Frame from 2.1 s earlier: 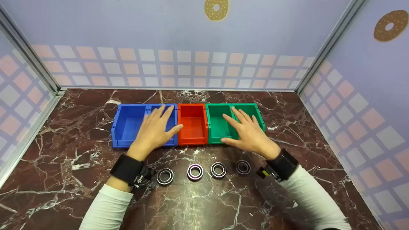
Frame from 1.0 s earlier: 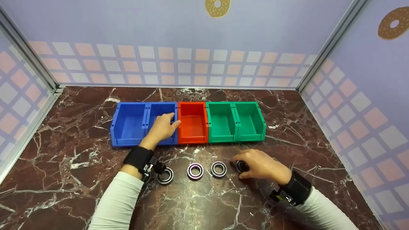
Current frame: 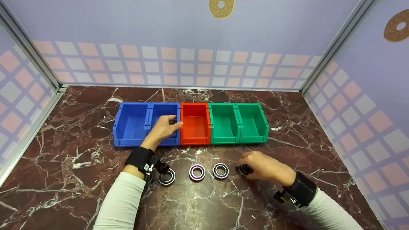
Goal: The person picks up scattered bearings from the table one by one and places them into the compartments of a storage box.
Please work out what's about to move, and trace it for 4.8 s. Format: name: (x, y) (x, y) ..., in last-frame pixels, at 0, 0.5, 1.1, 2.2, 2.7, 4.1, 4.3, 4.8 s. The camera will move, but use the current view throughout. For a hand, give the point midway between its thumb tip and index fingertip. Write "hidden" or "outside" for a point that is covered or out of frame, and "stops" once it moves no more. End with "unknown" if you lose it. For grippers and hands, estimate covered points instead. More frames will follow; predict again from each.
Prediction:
black and silver ball bearing: (245, 168) (248, 165) (250, 155) (253, 124) (256, 116) (250, 120) (249, 121) (247, 123)
right hand: (240, 169) (242, 166) (244, 154) (247, 124) (250, 117) (243, 119) (243, 120) (240, 123)

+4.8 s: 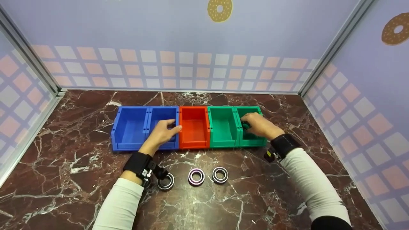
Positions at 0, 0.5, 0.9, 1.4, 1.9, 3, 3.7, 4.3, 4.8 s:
right hand: (239, 126) (240, 127) (242, 127) (242, 128) (240, 128) (243, 129) (223, 157) (217, 177) (216, 179)

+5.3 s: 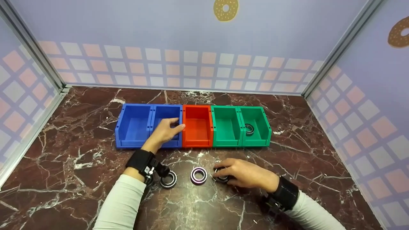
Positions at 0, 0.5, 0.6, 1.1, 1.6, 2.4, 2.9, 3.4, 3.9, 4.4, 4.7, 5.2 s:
black and silver ball bearing: (222, 175) (222, 174) (222, 174) (222, 174) (224, 171) (227, 165) (228, 158) (230, 148) (231, 139) (230, 131) (231, 128) (228, 124)
right hand: (218, 176) (217, 176) (217, 177) (217, 175) (220, 173) (221, 168) (223, 161) (225, 150) (226, 142) (226, 133) (226, 129) (224, 125)

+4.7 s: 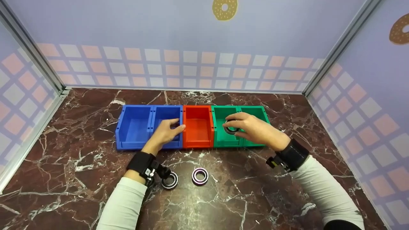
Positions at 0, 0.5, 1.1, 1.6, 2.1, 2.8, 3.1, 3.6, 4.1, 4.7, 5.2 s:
black and silver ball bearing: (231, 128) (229, 124) (227, 124) (227, 125) (226, 127) (223, 129) stops

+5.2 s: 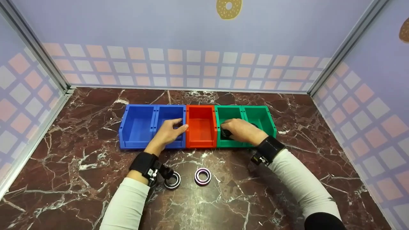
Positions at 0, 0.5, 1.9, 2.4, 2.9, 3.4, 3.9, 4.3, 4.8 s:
right hand: (226, 132) (224, 131) (203, 177) (199, 181) (198, 179) (198, 179) (200, 180) (199, 179) (200, 174)

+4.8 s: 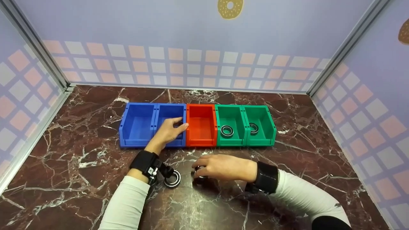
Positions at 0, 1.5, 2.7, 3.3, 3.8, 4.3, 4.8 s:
purple-tinted ball bearing: (201, 171) (203, 146) (203, 126) (202, 121) (202, 121) (200, 122) (200, 125)
right hand: (199, 173) (197, 148) (198, 128) (198, 122) (198, 122) (196, 123) (196, 126)

